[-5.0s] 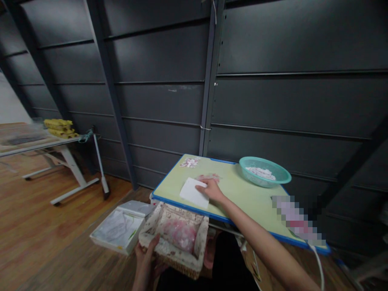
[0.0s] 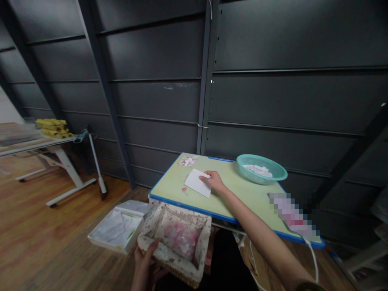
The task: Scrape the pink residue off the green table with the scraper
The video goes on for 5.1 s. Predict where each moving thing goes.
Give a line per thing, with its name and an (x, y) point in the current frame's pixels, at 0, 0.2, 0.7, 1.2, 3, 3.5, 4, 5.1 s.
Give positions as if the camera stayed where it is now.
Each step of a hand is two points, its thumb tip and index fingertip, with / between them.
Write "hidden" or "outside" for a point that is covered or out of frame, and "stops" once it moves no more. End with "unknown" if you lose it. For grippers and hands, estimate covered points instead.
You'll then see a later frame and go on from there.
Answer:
white square scraper: (198, 183) (195, 184) (193, 187) (193, 192) (225, 178) (227, 184) (221, 189) (219, 194)
fabric-lined wicker basket: (176, 240) (177, 241) (176, 242) (176, 242) hidden hidden (186, 238) (184, 242)
pile of pink flakes: (184, 188) (182, 191) (180, 194) (204, 178) (204, 178) (204, 178) (203, 180) (201, 180)
right hand: (200, 179)/(199, 180) (198, 179)/(197, 180) (194, 182)/(194, 182) (193, 186)/(194, 186) (227, 175)/(225, 170) (229, 180)/(228, 178) (223, 185)/(225, 185) (220, 189)/(223, 189)

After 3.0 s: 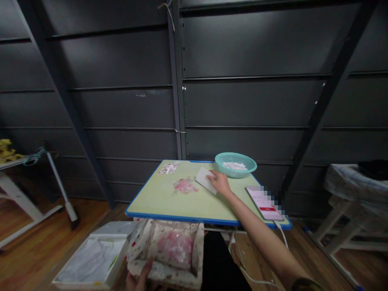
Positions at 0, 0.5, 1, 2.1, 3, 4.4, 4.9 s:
white square scraper: (207, 180) (210, 186) (203, 192) (202, 197) (196, 199) (206, 185) (200, 194)
right hand: (208, 177)/(207, 173) (211, 182)/(210, 180) (205, 188)/(207, 188) (202, 193)/(206, 192) (197, 194)/(202, 194) (208, 180)/(207, 182) (203, 186)/(204, 188)

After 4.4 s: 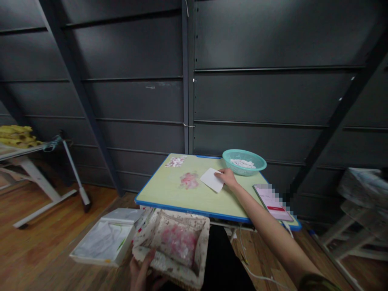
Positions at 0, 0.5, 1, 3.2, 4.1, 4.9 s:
white square scraper: (212, 180) (206, 188) (200, 186) (207, 183) (205, 179) (210, 172)
pile of pink flakes: (189, 180) (187, 182) (182, 183) (186, 182) stops
right hand: (214, 175)/(214, 177) (210, 181)/(210, 183) (202, 179)/(201, 181) (206, 179)/(209, 178) (206, 174)/(206, 175) (213, 164)/(212, 166)

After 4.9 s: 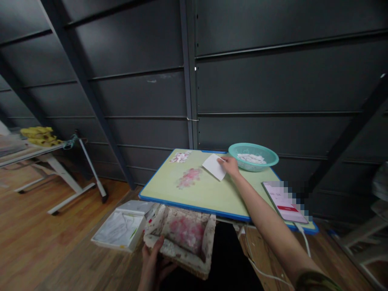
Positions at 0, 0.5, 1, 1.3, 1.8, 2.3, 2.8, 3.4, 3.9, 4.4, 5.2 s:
white square scraper: (215, 167) (210, 163) (201, 166) (210, 176) (213, 179) (206, 178) (203, 176) (211, 176) (209, 174) (216, 175) (204, 183)
right hand: (218, 159)/(217, 161) (214, 157)/(214, 155) (205, 168)/(202, 166) (217, 178)/(212, 176) (216, 173)/(213, 173) (207, 171)/(204, 170) (207, 171)/(204, 168) (213, 171)/(210, 168) (212, 169)/(209, 166) (216, 171)/(213, 169) (208, 177)/(205, 173)

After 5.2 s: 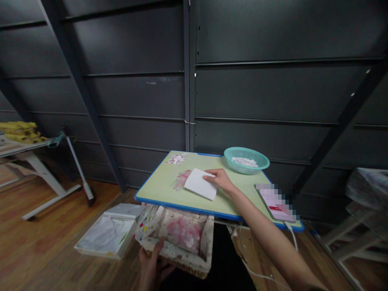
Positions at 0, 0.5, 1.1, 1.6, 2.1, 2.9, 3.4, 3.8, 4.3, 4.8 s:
white square scraper: (201, 184) (208, 173) (207, 180) (203, 182) (205, 188) (192, 196) (193, 184) (186, 183) (194, 186) (188, 193)
fabric-lined wicker basket: (177, 238) (175, 238) (176, 238) (176, 239) (176, 242) (173, 242) (164, 242) (165, 244) (169, 244) (170, 244)
left hand: (164, 237)/(152, 237) (161, 238)/(151, 237) (163, 239)/(151, 238) (162, 239)/(150, 238) (159, 240)/(148, 240) (153, 238)/(141, 239) (145, 239)/(135, 242) (144, 241)/(135, 245) (148, 244)/(138, 244) (150, 245)/(140, 247)
right hand: (205, 178)/(202, 175) (210, 168)/(208, 165) (210, 174)/(207, 172) (207, 175)/(203, 174) (206, 180)/(203, 179) (194, 189)/(191, 187) (193, 177)/(189, 174) (186, 178)/(181, 175) (196, 180)/(193, 178) (192, 184)/(189, 182)

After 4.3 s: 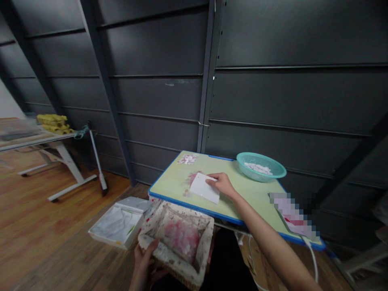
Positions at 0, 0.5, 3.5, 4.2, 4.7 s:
white square scraper: (205, 188) (199, 193) (219, 184) (215, 192) (208, 188)
fabric-lined wicker basket: (178, 241) (179, 241) hidden (185, 235) (181, 236)
right hand: (207, 181)/(204, 179) (203, 185)/(200, 182) (221, 179)/(218, 178) (216, 186)/(213, 185) (212, 182)/(209, 181)

